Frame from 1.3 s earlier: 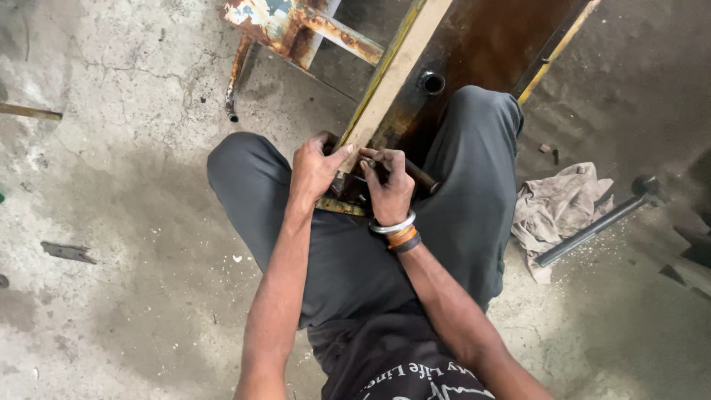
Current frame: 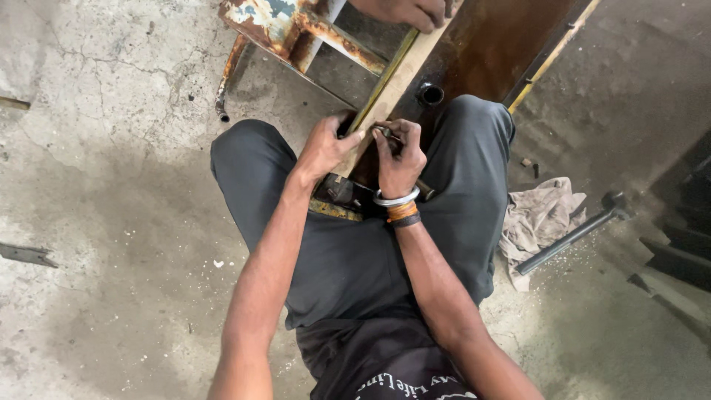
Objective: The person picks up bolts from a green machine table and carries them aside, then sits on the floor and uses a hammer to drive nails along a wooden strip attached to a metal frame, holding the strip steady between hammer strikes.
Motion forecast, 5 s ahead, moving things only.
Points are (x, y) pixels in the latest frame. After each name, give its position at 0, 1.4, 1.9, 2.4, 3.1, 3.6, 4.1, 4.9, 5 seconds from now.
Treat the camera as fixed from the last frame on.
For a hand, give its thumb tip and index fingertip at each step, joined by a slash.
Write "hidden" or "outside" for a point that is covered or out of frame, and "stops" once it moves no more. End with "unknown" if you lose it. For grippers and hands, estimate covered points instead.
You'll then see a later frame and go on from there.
steel hammer with dark handle: (574, 236) (574, 236) (574, 236) (574, 236) (574, 236) (574, 236) (574, 236) (597, 242) (600, 247)
left hand: (361, 135)/(354, 119) (365, 129)/(376, 111) (365, 130)/(376, 111) (364, 129)/(374, 108) (362, 130)/(372, 109) (370, 131)/(367, 94) (369, 127)/(387, 106) (380, 128)/(390, 114) (381, 127)/(392, 113)
right hand: (378, 131)/(394, 126) (383, 119)/(400, 113) (384, 116)/(400, 112) (381, 116)/(396, 117) (381, 118)/(394, 119) (384, 128)/(391, 116) (409, 159)/(406, 132) (566, 250)/(568, 255) (577, 260)/(573, 264)

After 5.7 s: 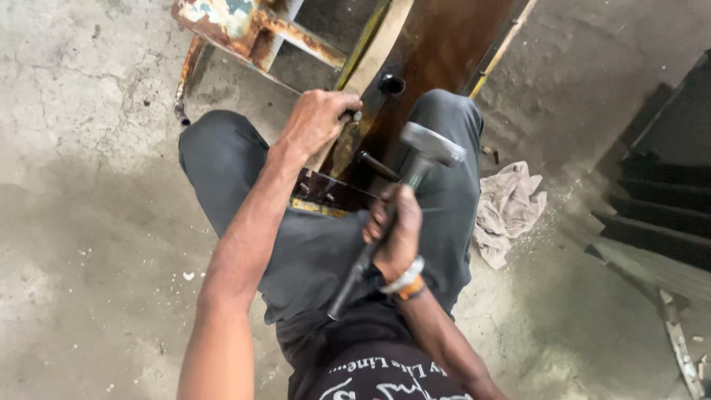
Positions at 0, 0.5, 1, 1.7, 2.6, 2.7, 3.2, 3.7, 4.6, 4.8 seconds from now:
steel hammer with dark handle: (391, 213) (352, 208) (379, 207) (384, 210) (362, 179) (378, 199) (372, 199) (374, 203) (380, 134) (380, 133)
small metal punch: (351, 116) (353, 117) (355, 116) (358, 114) (359, 114) (359, 114) (359, 114) (357, 114) (366, 108) (356, 111)
left hand: (345, 118)/(360, 103) (345, 121)/(364, 105) (343, 119)/(363, 108) (348, 118)/(364, 104) (354, 114)/(364, 107) (353, 115)/(363, 108) (353, 112)/(361, 107) (353, 115)/(361, 108) (350, 111)/(360, 98) (339, 96)/(332, 76)
right hand: (414, 188)/(391, 196) (364, 180)/(354, 186) (384, 186)/(370, 191) (403, 181)/(382, 187) (370, 170)/(360, 182) (387, 176)/(372, 182) (400, 178)/(383, 185) (386, 169)/(367, 182) (363, 112)/(370, 114) (364, 111)/(371, 115)

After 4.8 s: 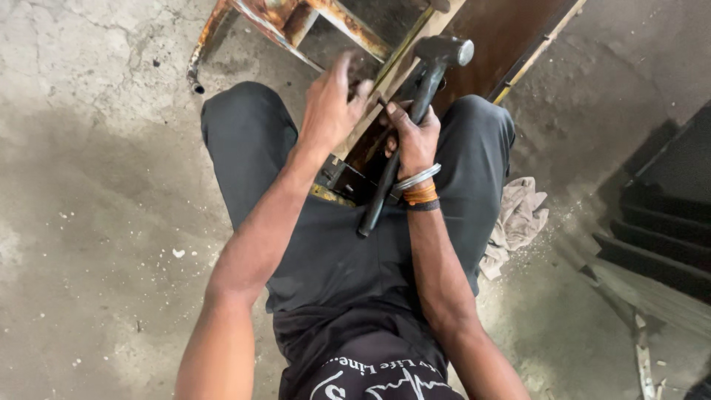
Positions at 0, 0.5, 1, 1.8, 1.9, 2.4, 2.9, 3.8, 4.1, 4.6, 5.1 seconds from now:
steel hammer with dark handle: (409, 131) (407, 129) (404, 127) (404, 129) (402, 128) (397, 130) (414, 183) (369, 202) (376, 199) (380, 214) (381, 207)
left hand: (371, 87)/(366, 65) (379, 79)/(370, 71) (378, 75)/(375, 74) (367, 75)/(374, 78) (368, 82)/(372, 76) (375, 109)/(384, 104) (372, 103)/(383, 107) (375, 105)/(384, 104) (373, 104)/(382, 106) (376, 103)/(379, 104) (381, 102)/(384, 102)
right hand: (393, 106)/(399, 111) (391, 102)/(396, 105) (390, 101)/(395, 102) (388, 103)/(394, 104) (388, 103)/(393, 103) (385, 108)/(389, 105) (435, 148)/(413, 152) (409, 176)/(379, 184) (412, 178)/(383, 184) (412, 179)/(383, 189) (409, 165)/(380, 184)

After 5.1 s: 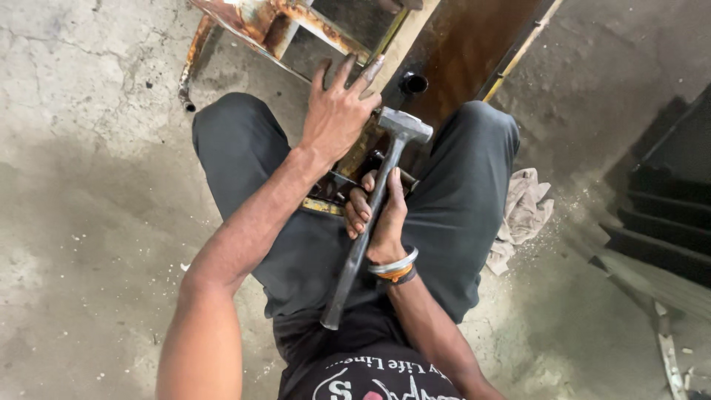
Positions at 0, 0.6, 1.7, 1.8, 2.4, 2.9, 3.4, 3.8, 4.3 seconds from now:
steel hammer with dark handle: (372, 213) (378, 213) (367, 204) (379, 205) (383, 211) (380, 211) (388, 207) (384, 204) (403, 167)
left hand: (366, 107)/(369, 106) (360, 115)/(362, 110) (354, 117)/(363, 104) (355, 117)/(364, 103) (352, 118)/(363, 109) (355, 118)/(363, 109) (362, 114)/(366, 106) stops
right hand: (398, 169)/(370, 191) (401, 173)/(374, 191) (397, 174)/(370, 187) (399, 175)/(371, 187) (402, 183)/(374, 193) (401, 182)/(374, 194) (408, 173)/(380, 187) (411, 173)/(385, 188) (397, 141)/(395, 146)

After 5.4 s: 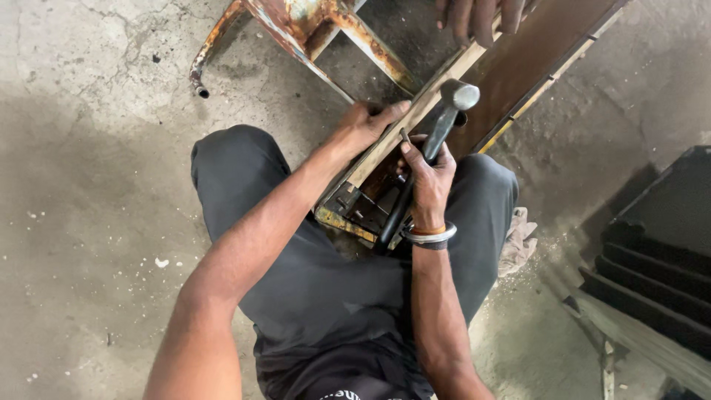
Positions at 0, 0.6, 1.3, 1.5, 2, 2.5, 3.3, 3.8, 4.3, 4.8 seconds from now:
steel hammer with dark handle: (425, 162) (429, 170) (409, 162) (411, 164) (413, 161) (427, 155) (425, 169) stops
long tan wooden strip: (425, 102) (414, 113) (409, 119) (412, 121) (417, 118) (418, 133) (433, 126) (430, 129) stops
small metal punch: (405, 137) (423, 152) (411, 139) (415, 142) (413, 145) hidden hidden hidden hidden hidden
left hand: (405, 105)/(399, 126) (397, 119)/(392, 128) (391, 125)/(386, 101) (384, 158)/(391, 128) (395, 180)/(394, 147) (415, 212)/(414, 166) (424, 158)/(418, 134) (423, 152)/(424, 142) (422, 146)/(421, 134) (416, 147)/(414, 128)
right hand: (407, 143)/(412, 139) (422, 150)/(432, 149) (402, 141)/(415, 139) (403, 144)/(417, 137) (403, 148)/(416, 138) (414, 151)/(421, 138) (439, 154)/(426, 145) (438, 156)/(427, 153) (438, 155)/(426, 151) (431, 156)/(422, 150)

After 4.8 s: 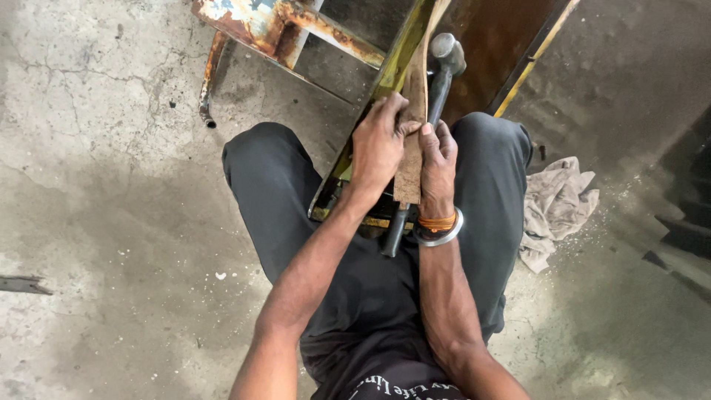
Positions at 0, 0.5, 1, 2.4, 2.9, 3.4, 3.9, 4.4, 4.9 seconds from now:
steel hammer with dark handle: (422, 144) (421, 145) (418, 145) (406, 144) (412, 146) (402, 138) (401, 145) (393, 146) (381, 140)
long tan wooden strip: (416, 100) (414, 103) (413, 100) (405, 50) (405, 80) (383, 84) (372, 95) (368, 99) (362, 103)
small metal punch: hidden hidden hidden hidden hidden (388, 124) (382, 129) (375, 135) (357, 126)
left hand: (411, 120)/(403, 101) (412, 115)/(404, 100) (404, 105)/(398, 90) (401, 100)/(387, 109) (391, 94)/(381, 80) (371, 130)/(346, 88) (351, 151)/(349, 113) (346, 164)/(351, 117) (339, 156)/(341, 121)
right hand: (427, 126)/(418, 121) (424, 127)/(417, 120) (424, 125)/(416, 119) (408, 111)/(404, 105) (416, 119)/(407, 115) (391, 123)/(404, 115) (387, 135)/(402, 116) (375, 140)/(396, 120) (366, 131)/(386, 114)

